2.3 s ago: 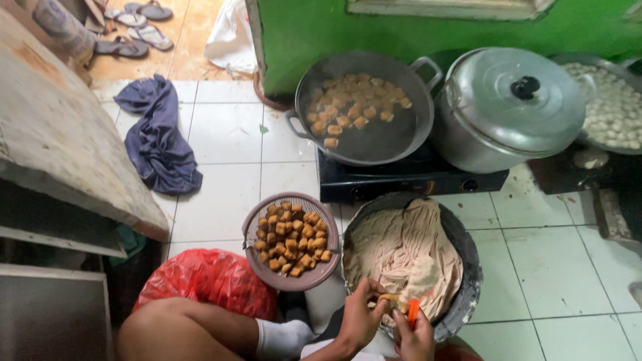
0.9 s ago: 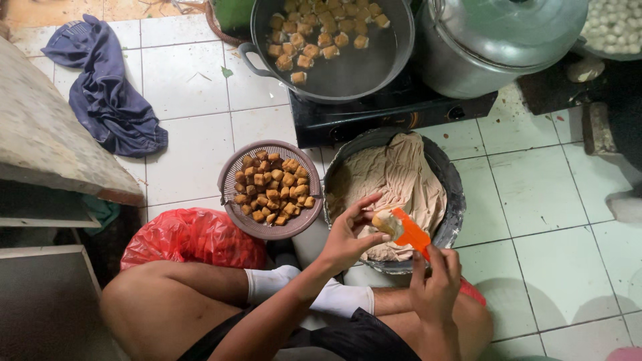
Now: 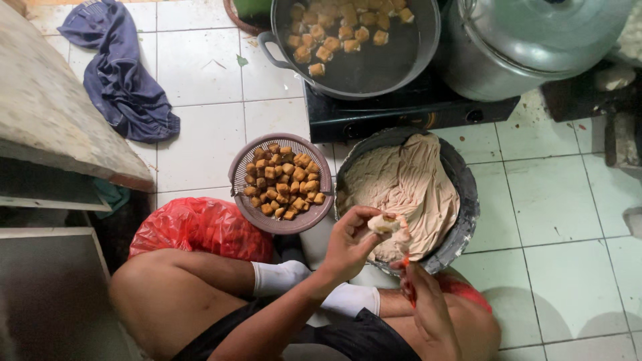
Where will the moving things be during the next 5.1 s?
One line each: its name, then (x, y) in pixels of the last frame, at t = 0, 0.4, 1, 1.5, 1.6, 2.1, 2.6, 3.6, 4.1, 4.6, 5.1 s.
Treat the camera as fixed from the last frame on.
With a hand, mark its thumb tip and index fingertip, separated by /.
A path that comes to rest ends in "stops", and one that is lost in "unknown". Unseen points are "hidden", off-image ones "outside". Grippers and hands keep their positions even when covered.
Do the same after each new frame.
orange plastic spatula: (405, 259) (413, 265) (389, 241) (372, 253) (378, 257) (409, 253) (403, 248) (398, 259) (417, 245) (440, 241) (423, 242)
fried tofu cube: (382, 224) (348, 121) hidden hidden hidden hidden hidden hidden hidden hidden hidden
fried tofu cube: hidden hidden hidden hidden hidden hidden (381, 250) (380, 224) (401, 237) (409, 232) (401, 215)
left hand: (381, 237)/(378, 221) (339, 136)/(335, 130) (280, 201)/(280, 192) (272, 212)/(268, 200) (273, 214)/(270, 212) (281, 209)/(279, 206) (371, 260)/(376, 254) (376, 223)/(372, 225) (395, 251)/(405, 226) (411, 243)/(415, 220) (395, 222)/(403, 207)
right hand: (412, 266)/(394, 269) (417, 272)/(399, 271) (391, 254)/(390, 242) (379, 262)/(373, 252) (386, 270)/(380, 261) (408, 262)/(405, 255) (384, 255)/(387, 256) (404, 256)/(382, 261) (415, 258)/(414, 253) (449, 258)/(457, 252) (429, 261)/(426, 257)

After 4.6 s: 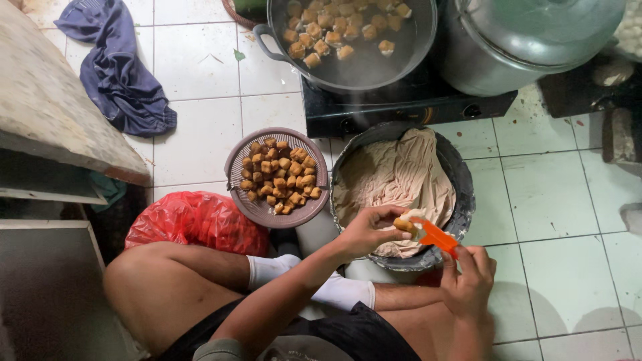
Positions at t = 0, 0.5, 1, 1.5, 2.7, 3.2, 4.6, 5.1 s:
orange plastic spatula: (435, 236) (418, 236) (412, 233) (410, 247) (389, 256) (390, 245) (382, 246) (388, 235)
fried tofu cube: (404, 226) (396, 209) (372, 205) hidden hidden hidden hidden hidden
fried tofu cube: hidden hidden hidden hidden hidden (316, 202) (350, 221) (367, 227)
left hand: (407, 237)/(410, 214) (390, 215)/(398, 200) (376, 211)/(376, 209) (303, 99)/(296, 100) (298, 215)/(282, 196) (318, 207)/(316, 198) (354, 221)/(351, 213) (364, 244)/(343, 193)
right hand: (444, 252)/(452, 246) (424, 255)/(422, 251) (414, 250)/(400, 249) (413, 257)/(397, 256) (394, 268)/(388, 258) (378, 249)/(378, 250) (386, 254)/(369, 255) (390, 255)/(395, 247)

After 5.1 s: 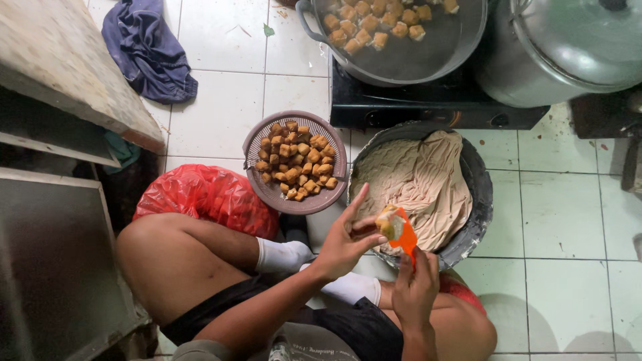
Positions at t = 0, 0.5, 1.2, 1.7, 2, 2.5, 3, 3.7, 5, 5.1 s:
orange plastic spatula: (405, 235) (393, 244) (407, 249) (397, 234) (384, 222) (394, 239) (422, 270) (428, 255) (398, 239) (397, 241)
fried tofu cube: (387, 225) (371, 210) (370, 110) hidden hidden hidden hidden hidden hidden hidden
fried tofu cube: hidden hidden hidden hidden hidden hidden hidden (325, 220) (377, 238) (376, 241)
left hand: (382, 241)/(366, 187) (367, 218)/(367, 176) (366, 124)/(350, 111) (313, 187)/(314, 177) (306, 196)/(305, 187) (304, 172)/(281, 155) (294, 182)/(292, 171) (338, 230)/(340, 214) (373, 240)/(376, 234) (372, 242)/(376, 235)
right hand: (405, 255)/(410, 248) (400, 265)/(406, 255) (409, 259)/(395, 255) (395, 248)/(391, 239) (388, 234)/(386, 226) (398, 256)/(396, 244) (419, 284)/(421, 270) (417, 258)/(413, 252) (376, 250)/(381, 247) (375, 253)/(383, 250)

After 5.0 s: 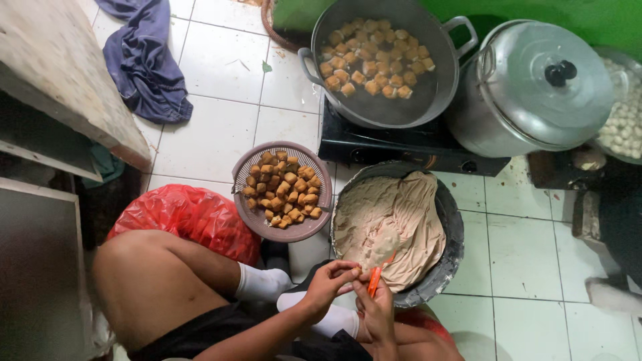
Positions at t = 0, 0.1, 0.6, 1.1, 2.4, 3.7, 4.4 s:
orange plastic spatula: (377, 273) (376, 275) (372, 267) (379, 268) (387, 253) (394, 282) (382, 264)
fried tofu cube: (357, 271) (356, 274) (353, 267) (357, 279) (358, 240) (347, 205) hidden
left hand: (353, 272)/(357, 267) (352, 274)/(357, 268) (348, 268)/(348, 263) (354, 275)/(359, 272) (358, 250)/(358, 227) (350, 206)/(348, 197) (280, 217)/(283, 201)
right hand: (357, 282)/(360, 280) (355, 285)/(363, 283) (352, 273)/(355, 274) (367, 277)/(362, 279) (392, 273)/(398, 268) (398, 287)/(382, 283) (380, 273)/(381, 265)

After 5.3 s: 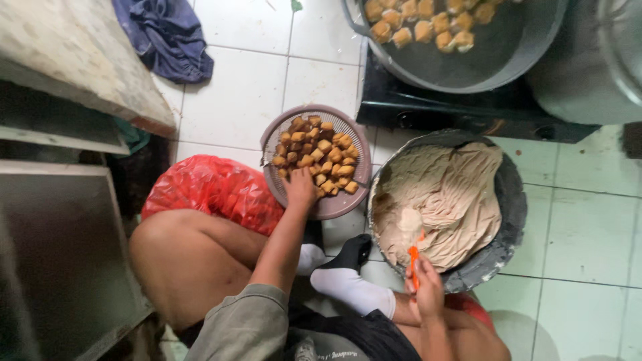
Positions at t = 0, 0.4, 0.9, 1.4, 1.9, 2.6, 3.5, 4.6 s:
orange plastic spatula: (413, 252) (462, 255) (522, 224) (498, 234) (484, 237) (475, 225) (446, 214) (436, 207)
fried tofu cube: hidden hidden (476, 184) (460, 238) (441, 236) (451, 221) (434, 199) hidden
left hand: (316, 182)/(306, 163) (336, 170)/(329, 164) (472, 184)/(469, 176) (449, 244)/(452, 236) (448, 233)/(448, 231) (441, 237)/(454, 205) (432, 208)/(441, 194) (301, 122)/(299, 125)
right hand: (417, 262)/(411, 254) (462, 262)/(458, 257) (494, 238)/(493, 231) (466, 243)/(467, 242) (462, 246)/(456, 245) (477, 247)/(481, 234) (448, 242)/(450, 229) (440, 224)/(434, 221)

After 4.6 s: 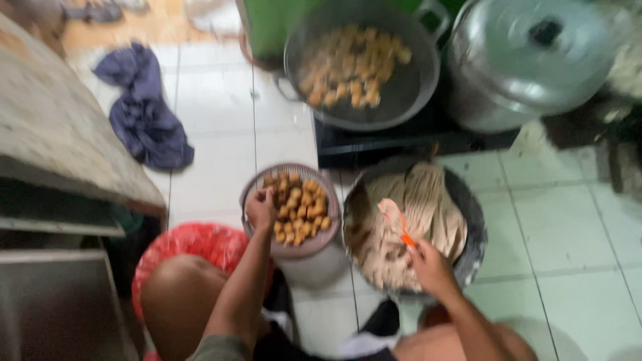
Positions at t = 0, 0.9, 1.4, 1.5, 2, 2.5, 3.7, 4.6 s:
orange plastic spatula: (403, 233) (421, 266) (442, 244) (440, 241) (436, 245) (422, 251) (422, 268) (430, 256)
fried tofu cube: hidden hidden hidden hidden (303, 203) (401, 255) hidden hidden
fried tofu cube: hidden hidden hidden hidden hidden hidden (260, 211) (408, 265)
left hand: (272, 186)/(271, 189) (302, 247)/(302, 241) (302, 249)/(296, 244) (304, 251)/(297, 246) (307, 207)/(303, 199) (394, 265)/(392, 257) (270, 210)/(251, 203) (399, 272)/(388, 250)
right hand: (410, 247)/(406, 246) (432, 281)/(420, 269) (439, 258)/(436, 248) (434, 255)/(432, 244) (422, 248)/(414, 247) (406, 259)/(405, 259) (427, 268)/(411, 275) (409, 265)/(407, 262)

